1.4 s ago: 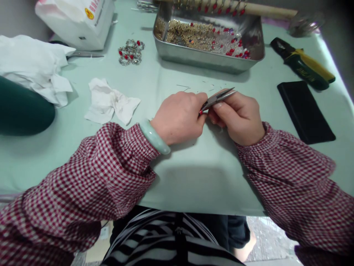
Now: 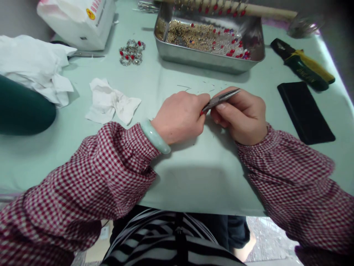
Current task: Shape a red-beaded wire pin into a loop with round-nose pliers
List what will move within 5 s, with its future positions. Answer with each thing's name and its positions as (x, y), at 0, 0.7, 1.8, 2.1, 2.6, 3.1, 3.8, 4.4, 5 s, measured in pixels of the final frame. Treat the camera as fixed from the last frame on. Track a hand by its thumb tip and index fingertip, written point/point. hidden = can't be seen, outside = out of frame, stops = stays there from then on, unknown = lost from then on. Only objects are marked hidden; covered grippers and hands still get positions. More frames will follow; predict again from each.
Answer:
right hand: (216, 105)/(211, 109) (216, 109)/(212, 107) (213, 111)/(209, 108) (211, 112)/(210, 108) stops

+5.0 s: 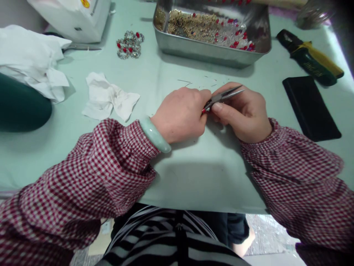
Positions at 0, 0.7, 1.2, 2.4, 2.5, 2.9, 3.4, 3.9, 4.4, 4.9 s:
left hand: (204, 112)/(205, 108) (204, 112)/(205, 109) (204, 112)/(204, 111) (203, 109)/(203, 109) (203, 107)/(202, 108) (204, 106)/(202, 108) (201, 108)/(202, 110) (204, 110)/(203, 115) (202, 107)/(202, 110) (202, 107)/(201, 108)
right hand: (212, 109)/(213, 104) (213, 108)/(212, 104) (213, 108)/(212, 104) (215, 105)/(213, 105) (216, 103)/(213, 105) (218, 99)/(214, 106) (220, 102)/(215, 108) (222, 108)/(217, 107) (218, 98)/(212, 105) (224, 97)/(215, 111)

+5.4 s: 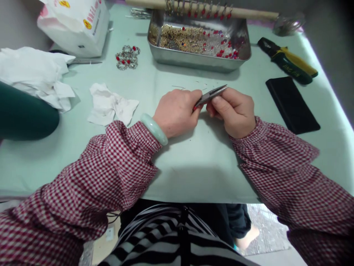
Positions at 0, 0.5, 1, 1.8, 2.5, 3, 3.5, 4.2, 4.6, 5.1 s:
round-nose pliers: (205, 98) (204, 99) (204, 80) (201, 89) (200, 88) (199, 89) (199, 86) (199, 87) (197, 87) (197, 89)
left hand: (201, 105)/(197, 110) (200, 106)/(197, 109) (200, 90)/(199, 96) (197, 96)/(196, 102) (195, 94)/(194, 99) (194, 95)/(193, 100) (198, 90)/(195, 95) (197, 96)/(201, 83) (195, 91)/(192, 93) (194, 91)/(192, 96)
right hand: (216, 99)/(210, 113) (214, 97)/(210, 113) (214, 66)/(209, 92) (212, 82)/(210, 96) (210, 83)/(201, 94) (207, 85)/(204, 98) (209, 81)/(206, 87) (213, 77)/(210, 85) (207, 82)/(204, 89) (208, 82)/(205, 93)

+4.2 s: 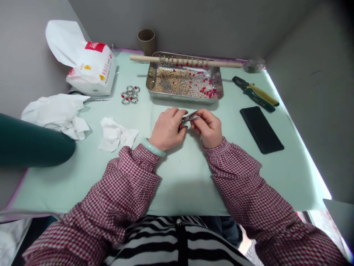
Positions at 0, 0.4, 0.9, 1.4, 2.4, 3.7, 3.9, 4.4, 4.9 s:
left hand: (185, 127)/(187, 116) (183, 122)/(181, 123) (182, 123)/(181, 125) (182, 126)/(182, 131) (184, 126)/(183, 130) (186, 126)/(184, 129) (186, 126)/(185, 131) (185, 125)/(182, 129) (184, 126)/(182, 128)
right hand: (194, 116)/(193, 121) (190, 120)/(189, 124) (190, 121)/(189, 127) (190, 123)/(188, 126) (187, 123)/(187, 120) (189, 120)/(189, 118) (193, 120)/(190, 118) (191, 121)/(187, 119) (191, 120)/(191, 124)

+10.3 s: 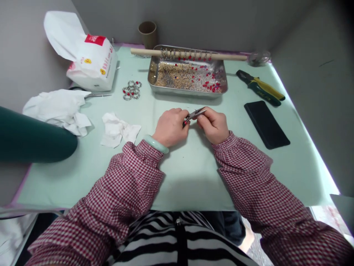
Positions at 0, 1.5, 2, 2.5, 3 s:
round-nose pliers: (191, 116) (158, 121) (157, 121) (156, 122) (169, 132)
red-beaded wire pin: (198, 115) (211, 118) (213, 120) (219, 130) (200, 141)
left hand: (187, 122)/(186, 122) (195, 119)/(194, 120) (196, 120)/(197, 120) (198, 122)/(198, 121) (177, 99)/(178, 101)
right hand: (199, 116)/(194, 120) (213, 121)/(210, 119) (216, 121)/(213, 120) (212, 120)/(212, 122) (161, 157)/(156, 154)

